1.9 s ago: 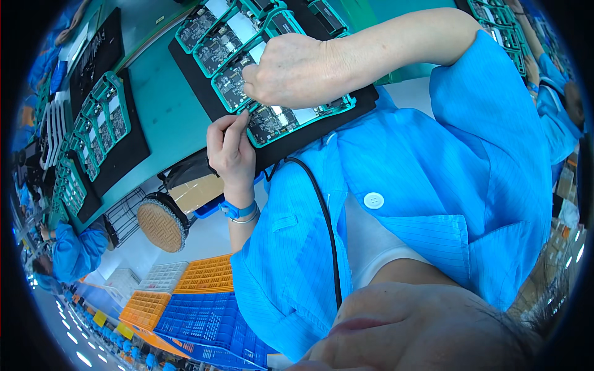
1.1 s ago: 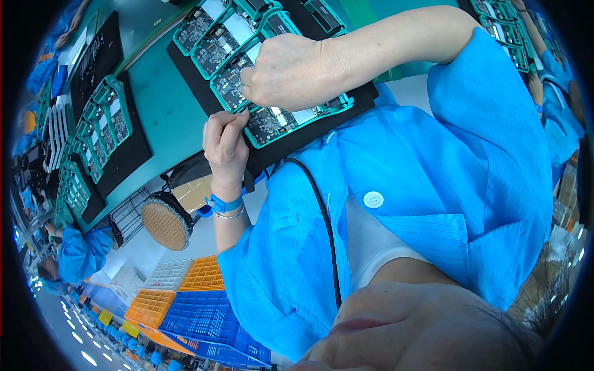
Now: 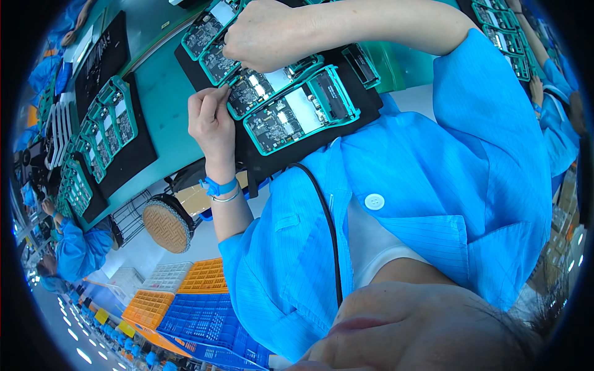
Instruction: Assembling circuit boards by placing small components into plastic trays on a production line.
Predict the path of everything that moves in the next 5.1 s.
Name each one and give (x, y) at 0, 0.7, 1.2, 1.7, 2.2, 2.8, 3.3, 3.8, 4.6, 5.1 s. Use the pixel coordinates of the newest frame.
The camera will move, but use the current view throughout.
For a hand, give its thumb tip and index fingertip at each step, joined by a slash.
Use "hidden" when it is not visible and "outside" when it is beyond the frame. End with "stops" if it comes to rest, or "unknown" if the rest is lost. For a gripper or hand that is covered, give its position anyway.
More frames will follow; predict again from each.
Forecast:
black metal tweezers: (232, 73) (231, 76) (231, 74) (229, 78) (230, 78) (232, 73) (212, 41) stops
left hand: (223, 93)/(226, 89) (223, 94)/(225, 90) (223, 93)/(226, 90) (224, 94)/(226, 90) (223, 94)/(226, 89) (224, 93)/(225, 90) (200, 58)/(199, 56) (201, 59)/(202, 55) stops
right hand: (257, 53)/(255, 50) (257, 56)/(255, 53) (260, 54)/(257, 52) (252, 55)/(248, 53) (254, 55)/(248, 52) (251, 54)/(245, 52) (229, 25)/(232, 18) (219, 35)/(217, 32) (230, 27)/(232, 20) (232, 27)/(234, 21)

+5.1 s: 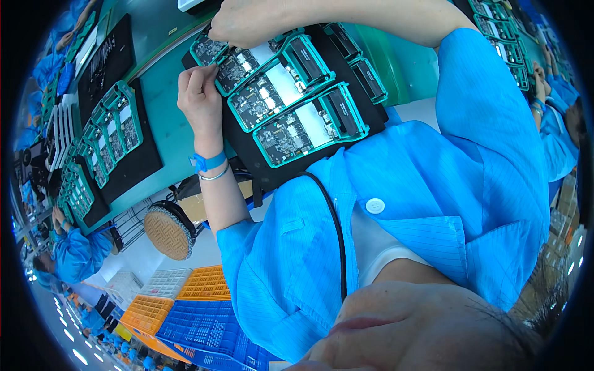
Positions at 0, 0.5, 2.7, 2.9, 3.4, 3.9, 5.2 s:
black tray of circuit boards in green housings: (287, 87) (287, 87) (287, 87) (287, 87) (287, 87) (287, 87) (372, 72)
black metal tweezers: (223, 53) (223, 53) (203, 34) (202, 33) (202, 34) hidden (415, 18)
left hand: (210, 71)/(214, 67) (210, 71)/(214, 67) (192, 49)/(194, 45) (192, 48)/(194, 44) (192, 49)/(193, 45) (190, 57)/(189, 54) (282, 78)/(262, 61)
right hand: (242, 37)/(244, 31) (242, 37)/(243, 32) (216, 21)/(214, 15) (214, 22)/(210, 18) (215, 21)/(209, 20) outside (400, 30)/(404, 32)

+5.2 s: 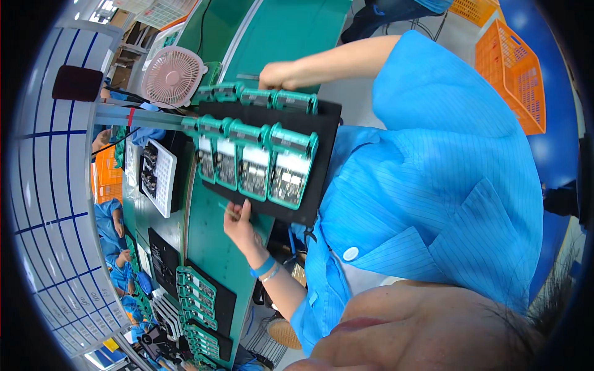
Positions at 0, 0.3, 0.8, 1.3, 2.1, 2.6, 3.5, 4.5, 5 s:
black tray of circuit boards in green housings: (263, 154) (283, 83) (305, 4) (281, 9) stops
black tray of circuit boards in green housings: (204, 299) (204, 299) (204, 299) (204, 299) (205, 298) (238, 267) (247, 194) (234, 201) (234, 201)
black metal tweezers: (251, 77) hidden hidden hidden (199, 215) (216, 222) (274, 144) hidden hidden
thin green-tipped stick tool: (227, 208) (248, 144) (276, 47) (204, 241) (233, 312) (278, 303) (264, 250) (241, 257) (229, 257)
left hand: (246, 201)/(232, 200) (268, 136)/(249, 133) (290, 46)/(275, 41) (208, 230)/(197, 232) (225, 298)/(227, 300) (281, 291)/(272, 286) (276, 241)/(258, 239) (246, 251)/(241, 254) (231, 247)/(229, 247)
right hand: (258, 95)/(261, 92) (287, 36)/(285, 34) outside outside (206, 225)/(212, 224) (229, 228)/(234, 223) (278, 159)/(284, 153) (161, 173)/(156, 175) (154, 177)/(152, 175)

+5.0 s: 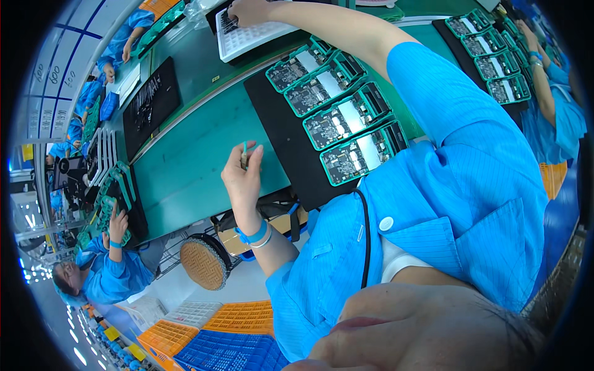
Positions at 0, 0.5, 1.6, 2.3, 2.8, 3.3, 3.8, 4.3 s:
black metal tweezers: hidden (229, 46) (271, 48) (268, 63) (259, 77) (286, 120) (297, 73) (286, 84)
thin green-tipped stick tool: (245, 156) (210, 99) (245, 117) (247, 120) (246, 117) (258, 114) (249, 118) (256, 120)
bunch of small black components: (232, 20) (215, 66) (256, 108) (259, 111) (263, 111) (271, 116) (265, 112) (276, 117)
left hand: (259, 149)/(253, 146) (223, 94)/(223, 86) (261, 113)/(258, 104) (263, 117)/(265, 113) (263, 117)/(264, 111) (274, 113)/(277, 104) (265, 116)/(268, 106) (275, 119)/(276, 109)
right hand: (235, 19)/(233, 15) (227, 67)/(224, 65) (279, 53)/(277, 49) (282, 54)/(283, 52) (272, 71)/(263, 70) (293, 110)/(276, 110) (304, 82)/(304, 76) (300, 79)/(296, 75)

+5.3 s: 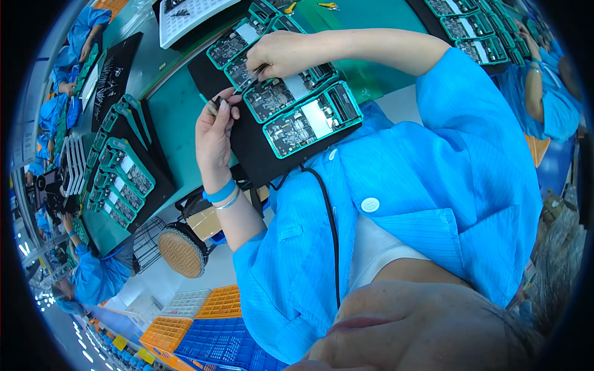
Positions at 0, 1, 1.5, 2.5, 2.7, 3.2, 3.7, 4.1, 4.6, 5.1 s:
black metal tweezers: (251, 78) (246, 66) (281, 52) (306, 45) (308, 46) (309, 48) (310, 53) (293, 72) (281, 112) (284, 116)
thin green-tipped stick tool: (209, 104) (274, 121) (276, 116) hidden hidden hidden (278, 122) (274, 125) hidden hidden
left hand: (226, 103)/(232, 92) (275, 121)/(276, 112) (284, 114)/(284, 110) (285, 115)/(282, 112) (285, 116)/(281, 112) (285, 115)/(281, 113) (280, 120)/(277, 116) (279, 124)/(277, 116) (260, 134)/(263, 120) (259, 140)/(268, 127)
right hand: (261, 79)/(255, 77) (258, 75)/(258, 62) (280, 64)/(284, 54) (306, 53)/(308, 47) (309, 53)/(311, 48) (311, 54)/(313, 48) (315, 57)/(316, 49) (300, 81)/(302, 70) (300, 107)/(300, 97) (298, 110)/(298, 101)

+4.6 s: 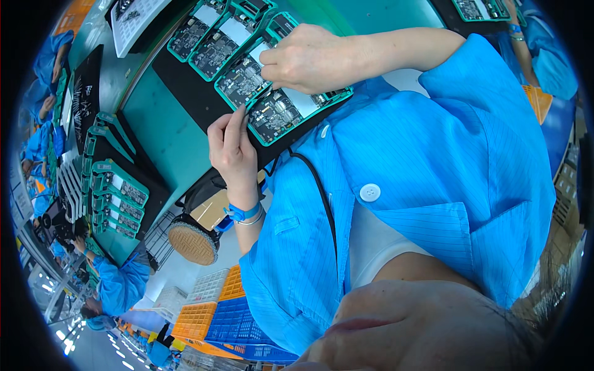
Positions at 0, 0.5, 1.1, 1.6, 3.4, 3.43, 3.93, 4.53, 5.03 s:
black metal tweezers: (259, 95) (263, 97) (261, 99) (261, 99) (230, 68) (229, 68) (230, 68) (233, 66) (204, 37)
left hand: (241, 121)/(241, 106) (242, 127)/(248, 112) (241, 130)/(250, 113) (242, 128)/(251, 112) (218, 96)/(223, 81) (218, 96)/(223, 81) (218, 95)/(223, 80) (216, 95)/(224, 80) (188, 64)/(187, 60)
right hand: (279, 85)/(277, 74) (278, 87)/(276, 77) (284, 82)/(277, 77) (285, 83)/(276, 78) (246, 55)/(242, 45) (246, 55)/(241, 45) (245, 55)/(240, 46) (246, 54)/(242, 45) (222, 22)/(223, 15)

